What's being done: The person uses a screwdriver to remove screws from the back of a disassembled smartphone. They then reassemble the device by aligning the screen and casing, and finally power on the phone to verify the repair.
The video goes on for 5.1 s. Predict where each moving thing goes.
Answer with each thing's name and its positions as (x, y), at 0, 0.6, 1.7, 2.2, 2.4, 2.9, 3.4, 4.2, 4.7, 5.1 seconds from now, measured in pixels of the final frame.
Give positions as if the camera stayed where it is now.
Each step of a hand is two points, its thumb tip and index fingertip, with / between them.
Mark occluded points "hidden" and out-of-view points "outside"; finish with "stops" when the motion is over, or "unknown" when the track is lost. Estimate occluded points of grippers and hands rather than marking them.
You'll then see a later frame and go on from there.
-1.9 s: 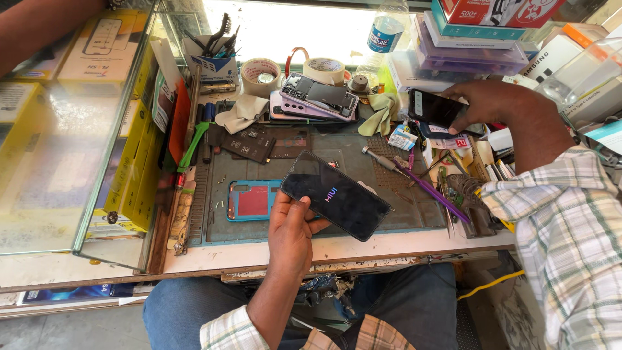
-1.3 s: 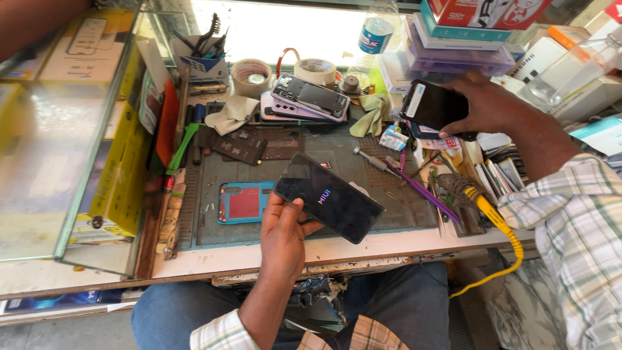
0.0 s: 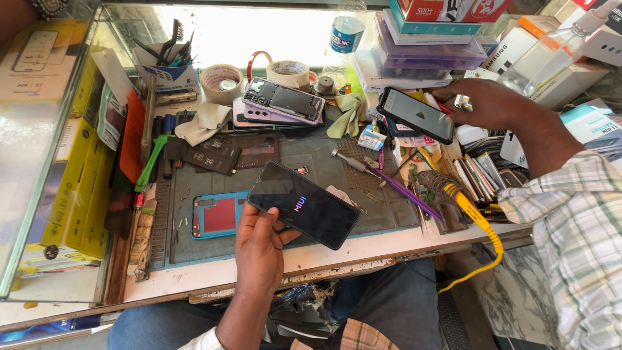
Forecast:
right hand: (448, 122)/(436, 94) (465, 124)/(455, 122) (467, 128)/(454, 125) (468, 129)/(455, 127) (468, 129)/(454, 127) (468, 130)/(454, 128) (468, 128)/(455, 126) (468, 128)/(454, 126) (466, 134)/(453, 133) (467, 127)/(455, 126)

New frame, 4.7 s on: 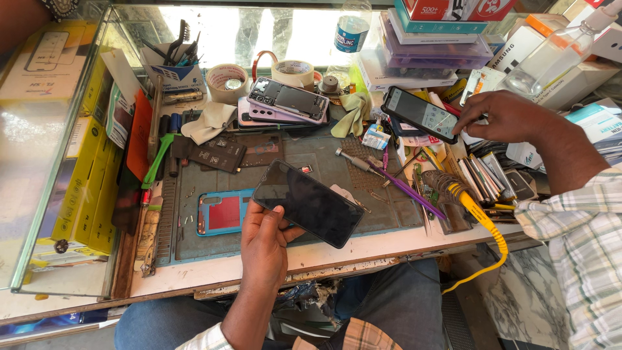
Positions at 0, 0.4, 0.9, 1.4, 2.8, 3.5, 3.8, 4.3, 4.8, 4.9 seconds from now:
Redmi smartphone with back cover removed: (308, 204) (308, 204) (308, 205) (308, 204) (314, 205) (312, 208) (307, 209) (311, 221) stops
left hand: (278, 207)/(280, 193) (277, 207)/(279, 192) (277, 207)/(279, 194) (278, 208)/(280, 193) (284, 209)/(285, 189) (274, 203)/(273, 187) (258, 210)/(266, 180) (261, 210)/(268, 182) (264, 227)/(261, 185) (265, 231)/(257, 183)
right hand: (470, 133)/(457, 133) (470, 127)/(458, 126) (469, 124)/(457, 122) (468, 133)/(457, 131) (372, 225)/(368, 182) (333, 220)/(342, 200) (347, 220)/(341, 204) (336, 232)/(335, 208) (333, 238)/(323, 218) (338, 237)/(326, 215)

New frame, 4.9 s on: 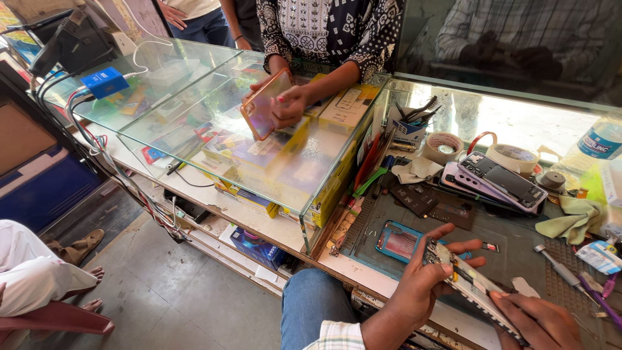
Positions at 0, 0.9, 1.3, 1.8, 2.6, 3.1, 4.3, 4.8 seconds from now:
left hand: (445, 266)/(449, 227) (440, 271)/(450, 244) (441, 269)/(451, 243) (441, 260)/(451, 241) (447, 264)/(453, 240) (454, 276)/(453, 242) (447, 274)/(447, 240) (456, 280)/(458, 246)
right hand: (497, 328)/(495, 297) (506, 320)/(502, 291) (504, 321)/(504, 289) (501, 318)/(502, 288) (494, 317)/(500, 287) (490, 319)/(498, 288) (480, 318)/(490, 283) (476, 329)/(502, 281)

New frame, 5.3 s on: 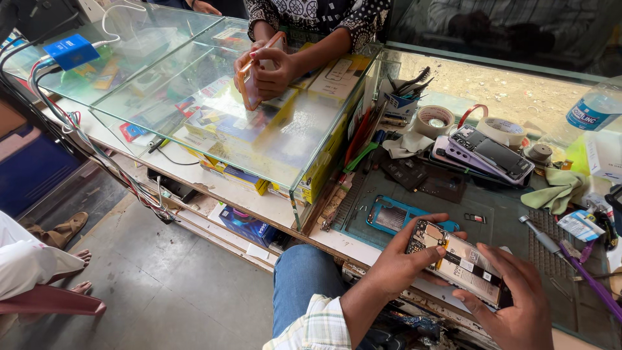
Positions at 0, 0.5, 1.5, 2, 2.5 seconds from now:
left hand: (442, 250)/(446, 217) (443, 251)/(447, 217) (441, 252)/(445, 218) (440, 251)/(444, 219) (443, 249)/(449, 230)

